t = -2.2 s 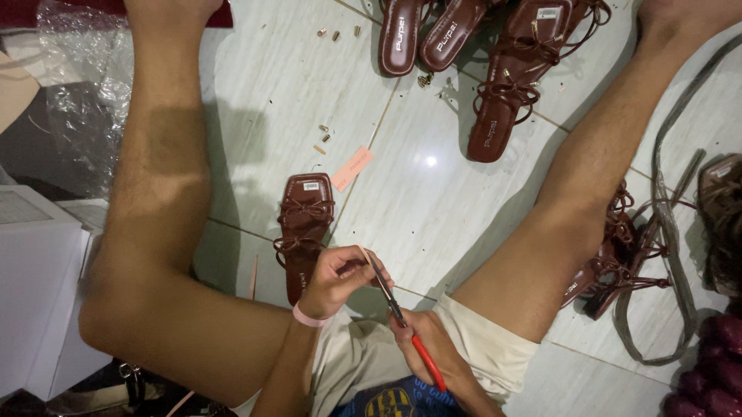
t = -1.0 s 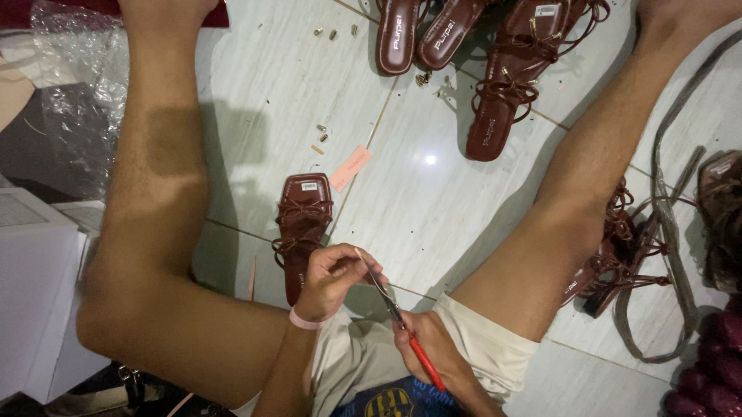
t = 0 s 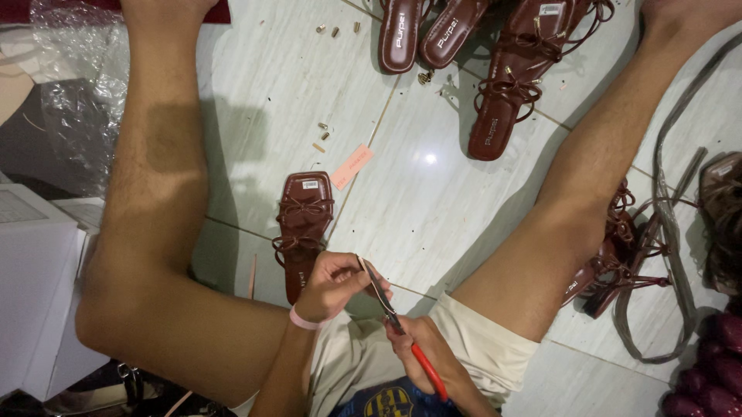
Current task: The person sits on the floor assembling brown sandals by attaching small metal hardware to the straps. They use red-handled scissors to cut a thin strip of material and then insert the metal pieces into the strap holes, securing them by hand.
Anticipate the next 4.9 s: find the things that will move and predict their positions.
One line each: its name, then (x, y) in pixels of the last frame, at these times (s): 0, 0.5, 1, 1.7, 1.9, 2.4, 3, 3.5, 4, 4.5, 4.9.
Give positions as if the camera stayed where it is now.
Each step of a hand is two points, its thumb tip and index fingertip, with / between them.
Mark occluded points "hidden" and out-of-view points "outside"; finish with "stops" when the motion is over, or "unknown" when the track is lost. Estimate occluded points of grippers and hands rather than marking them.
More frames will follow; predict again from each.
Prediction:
red-handled scissors: (398, 328) (398, 307) (397, 278) stops
thin pink strip: (366, 271) (374, 252) (381, 230) stops
left hand: (368, 275)/(374, 279) (374, 255)/(384, 258) (379, 227)/(390, 227) (371, 221)/(379, 221) (373, 222)/(379, 222) (372, 224)/(381, 224) (374, 229)/(381, 234) (372, 226)/(382, 227) (376, 229)/(385, 231) stops
right hand: (397, 324)/(401, 344) (400, 312)/(396, 326) (398, 280)/(399, 310) (394, 277)/(391, 296) (394, 277)/(392, 297) (393, 278)/(395, 301) (395, 281)/(395, 304) (396, 280)/(395, 296) (398, 280)/(395, 300) (397, 280)/(396, 296) (396, 278)/(392, 294)

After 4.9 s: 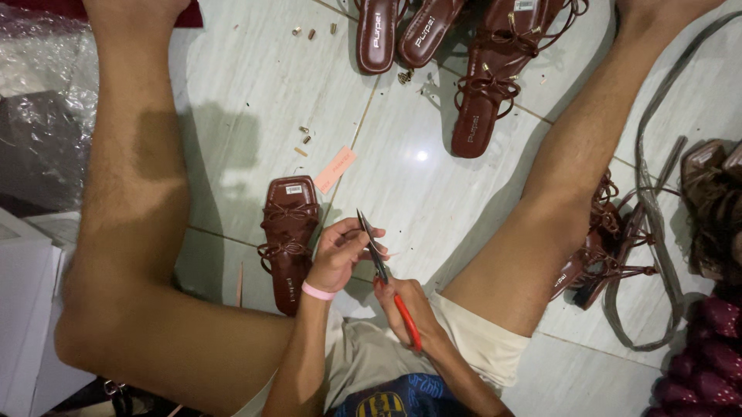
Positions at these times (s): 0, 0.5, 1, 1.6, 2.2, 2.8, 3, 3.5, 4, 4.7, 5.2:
red-handled scissors: (385, 279) (386, 278) (387, 282) (387, 282) (385, 264) (407, 255) (427, 247) (428, 250) (450, 248) (430, 234) (450, 229)
thin pink strip: (365, 234) (364, 235) (365, 237) (364, 239) (363, 224) (369, 224) (367, 219) (371, 214) hidden hidden hidden
curled pink sliver: hidden hidden hidden hidden hidden (411, 141) (411, 141) (411, 141) (411, 141) (388, 257) (391, 252)
left hand: (364, 235)/(372, 231) (358, 235)/(369, 230) (361, 233)/(370, 236) (362, 236)/(371, 240) (364, 222)/(373, 218) (367, 233)/(371, 223) (367, 232)/(369, 223) (371, 226)/(365, 211) (406, 134)/(411, 126) (390, 268)/(389, 262) (374, 268)/(375, 263)
right hand: (383, 279)/(381, 296) (382, 280)/(385, 297) (390, 285)/(387, 299) (387, 287)/(388, 305) (390, 261)/(392, 300) (427, 243)/(410, 282) (447, 238)/(423, 274) (440, 250)/(412, 275) (459, 251)/(426, 267) (394, 251)/(416, 255) (411, 243)/(431, 247)

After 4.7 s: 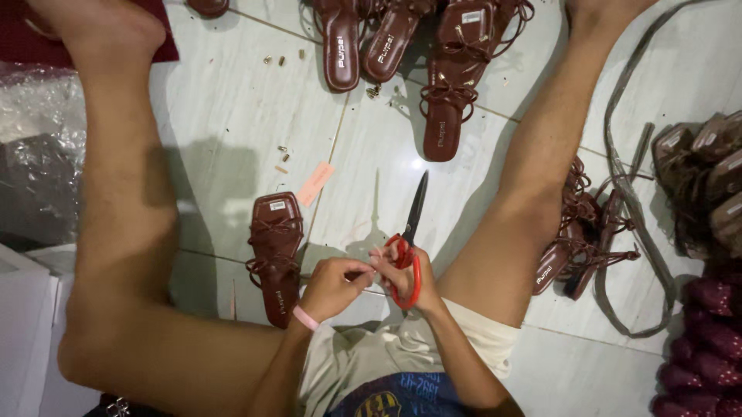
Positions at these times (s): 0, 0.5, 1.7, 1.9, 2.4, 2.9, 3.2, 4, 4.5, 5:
red-handled scissors: (407, 241) (426, 234) (422, 233) (409, 249) (383, 277) stops
curled pink sliver: (373, 268) (376, 262) (361, 237) (352, 229) (354, 227) (355, 231) (351, 228) (354, 234) (356, 235) (359, 238)
left hand: (371, 276)/(370, 271) (356, 277)/(356, 273) (345, 252)/(346, 248) (340, 242)/(341, 237) (339, 237)/(342, 234) (343, 240)/(344, 238) (339, 238)/(338, 237) (348, 242)/(348, 240) stops
right hand: (375, 261)/(396, 262) (390, 251)/(410, 253) (390, 245)/(408, 250) (405, 251)/(400, 275) (393, 275)/(379, 303) (384, 270)/(387, 305) (392, 270)/(381, 304) (389, 270)/(387, 303) (397, 277)/(381, 309) (388, 275)/(385, 309)

